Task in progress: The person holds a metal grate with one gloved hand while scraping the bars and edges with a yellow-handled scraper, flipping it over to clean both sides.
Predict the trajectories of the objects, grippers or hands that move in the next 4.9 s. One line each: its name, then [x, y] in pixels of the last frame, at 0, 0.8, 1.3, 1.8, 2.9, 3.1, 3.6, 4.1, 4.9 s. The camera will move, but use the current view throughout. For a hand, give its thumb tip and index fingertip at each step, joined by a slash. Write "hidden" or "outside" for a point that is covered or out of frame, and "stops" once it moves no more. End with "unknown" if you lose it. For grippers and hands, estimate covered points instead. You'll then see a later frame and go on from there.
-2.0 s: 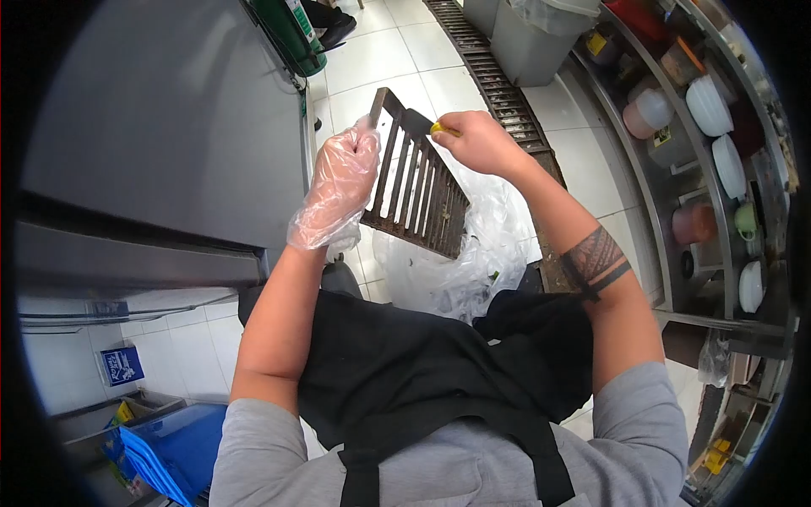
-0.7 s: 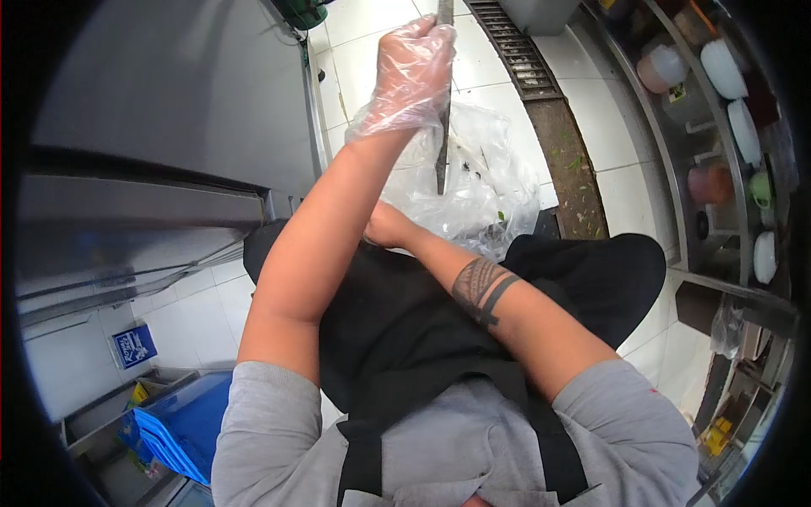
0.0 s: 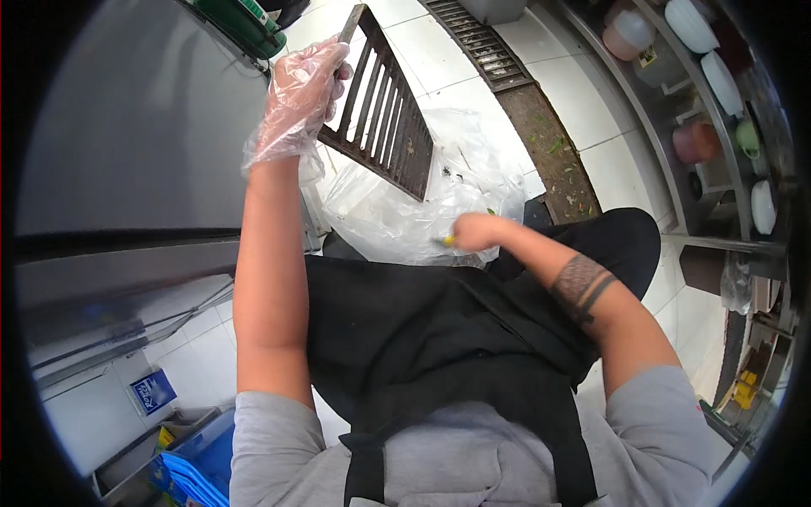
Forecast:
slotted metal drain grate: [381, 112] [407, 98] [412, 105] [410, 100] [417, 91] [416, 94] [417, 91] [417, 94] [382, 116]
yellow-handled scraper: [445, 240] [419, 152] [439, 165] [426, 156] [429, 136] [424, 102] [428, 107] [428, 113] [417, 190]
left hand: [347, 47]/[352, 53] [397, 43]/[390, 38] [394, 45]/[387, 38] [395, 51]/[384, 43] [395, 41]/[388, 36] [401, 42]/[397, 36] [402, 47]/[398, 40] [394, 45]/[391, 43] [350, 89]/[349, 89]
right hand: [453, 243]/[464, 242] [435, 179]/[438, 165] [453, 189]/[454, 170] [439, 180]/[438, 163] [441, 158]/[439, 149] [433, 134]/[434, 128] [436, 135]/[437, 131] [436, 139]/[437, 133] [432, 202]/[431, 199]

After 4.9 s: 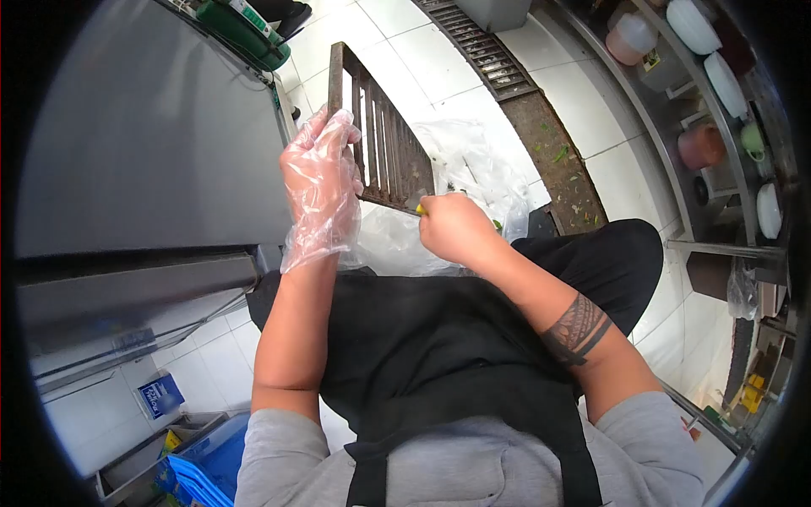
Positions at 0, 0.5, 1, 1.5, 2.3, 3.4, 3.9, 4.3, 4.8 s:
slotted metal drain grate: [380, 139] [387, 138] [399, 135] [406, 131] [402, 131] [406, 133] [405, 129] [392, 131] [389, 131]
yellow-handled scraper: [419, 207] [427, 196] [422, 198] [433, 196] [424, 173] [422, 145] [419, 129] [417, 132] [411, 128]
left hand: [347, 114]/[347, 112] [362, 116]/[350, 100] [374, 113]/[356, 94] [389, 113]/[365, 91] [381, 113]/[359, 92] [380, 114]/[359, 94] [372, 111]/[356, 95] [355, 110]/[340, 93] [360, 110]/[344, 96]
right hand: [433, 219]/[433, 215] [427, 225]/[430, 199] [436, 217]/[435, 199] [448, 215]/[448, 204] [433, 198]/[434, 194] [434, 164]/[431, 152] [429, 147]/[431, 139] [423, 145]/[430, 134] [416, 138]/[423, 135]

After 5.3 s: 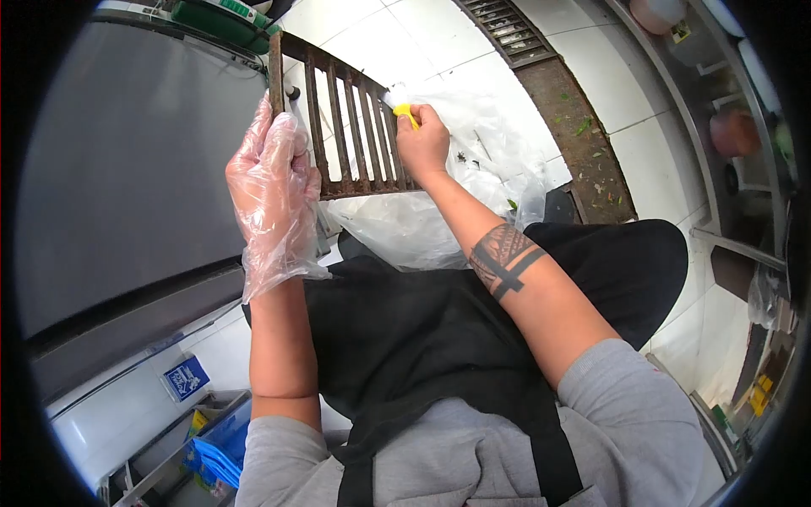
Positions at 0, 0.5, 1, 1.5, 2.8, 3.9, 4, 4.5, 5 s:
slotted metal drain grate: [347, 124] [338, 116] [342, 123] [348, 121] [322, 184] [314, 173] [325, 169] [323, 181] [326, 176]
yellow-handled scraper: [399, 108] [393, 102] [404, 99] [417, 104] [413, 144] [411, 126] [419, 141] [407, 138] [414, 162]
left hand: [294, 115]/[283, 97] [284, 110]/[273, 96] [278, 114]/[275, 95] [272, 119]/[271, 97] [287, 138]/[287, 118] [279, 123]/[288, 90] [282, 120]/[290, 94] [287, 108]/[296, 108] [287, 102]/[286, 107]
right hand: [403, 115]/[409, 111] [395, 114]/[404, 104] [407, 109]/[414, 97] [418, 108]/[418, 96] [443, 163]/[421, 141] [436, 128]/[431, 125] [448, 145]/[437, 140] [428, 149]/[415, 138] [431, 172]/[422, 158]

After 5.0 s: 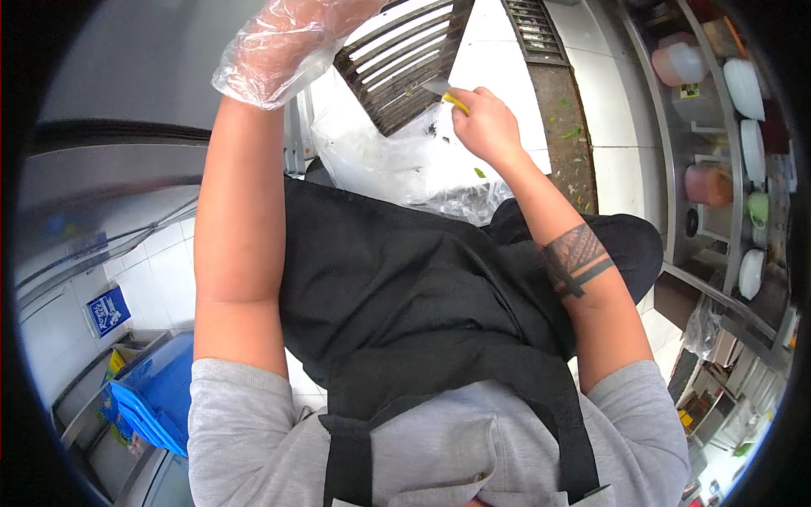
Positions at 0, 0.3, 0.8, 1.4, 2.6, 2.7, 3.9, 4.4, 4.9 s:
yellow-handled scraper: [446, 95] [458, 73] [467, 70] [455, 73] [458, 69] [447, 74] [425, 85] [415, 90] [412, 91]
right hand: [461, 109]/[453, 95] [475, 84]/[465, 70] [486, 79]/[477, 72] [477, 77]/[468, 66] [469, 79]/[465, 72] [467, 80]/[463, 71] [445, 94]/[438, 84] [436, 99]/[429, 89] [430, 100]/[424, 91]

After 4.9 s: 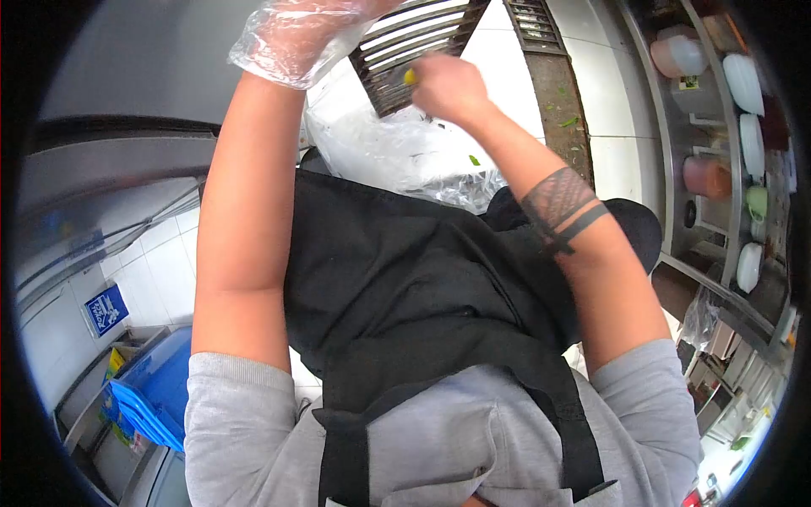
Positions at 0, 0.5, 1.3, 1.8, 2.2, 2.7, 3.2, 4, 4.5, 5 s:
slotted metal drain grate: [411, 41] [406, 41] [415, 37] [431, 43] [419, 38] [409, 38] [403, 34] [402, 30] [407, 41] [393, 51]
yellow-handled scraper: [407, 77] [412, 72] [409, 70] [413, 89] [403, 92] [397, 90] [389, 94] [381, 91] [414, 106] [444, 152]
right hand: [426, 86]/[419, 77] [431, 80]/[430, 72] [424, 85]/[422, 78] [427, 100]/[422, 88] [422, 101]/[416, 92] [411, 106]/[408, 95] [390, 110]/[401, 101] [376, 103]/[391, 95] [407, 114]/[418, 114] [449, 156]/[453, 161]

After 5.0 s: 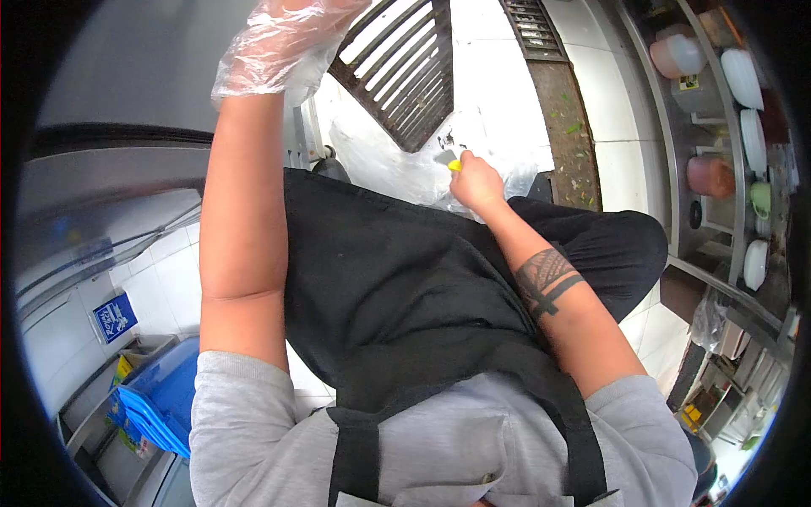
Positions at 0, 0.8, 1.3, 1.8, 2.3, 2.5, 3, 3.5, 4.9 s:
slotted metal drain grate: [400, 66] [434, 60] [478, 58] [492, 61] [490, 61] [496, 64] [485, 57] [478, 54] [479, 45]
yellow-handled scraper: [451, 162] [415, 146] [437, 146] [441, 142] [437, 147] [435, 140] [434, 120] [433, 124] [447, 78]
left hand: outside outside outside/[466, 3] [501, 2]/outside outside outside outside outside outside
right hand: [456, 167]/[461, 172] [413, 153]/[422, 149] [437, 161]/[442, 152] [441, 157]/[449, 142] [431, 158]/[441, 150] [427, 147]/[438, 142] [434, 131]/[436, 128] [438, 130]/[436, 128] [451, 86]/[448, 85]

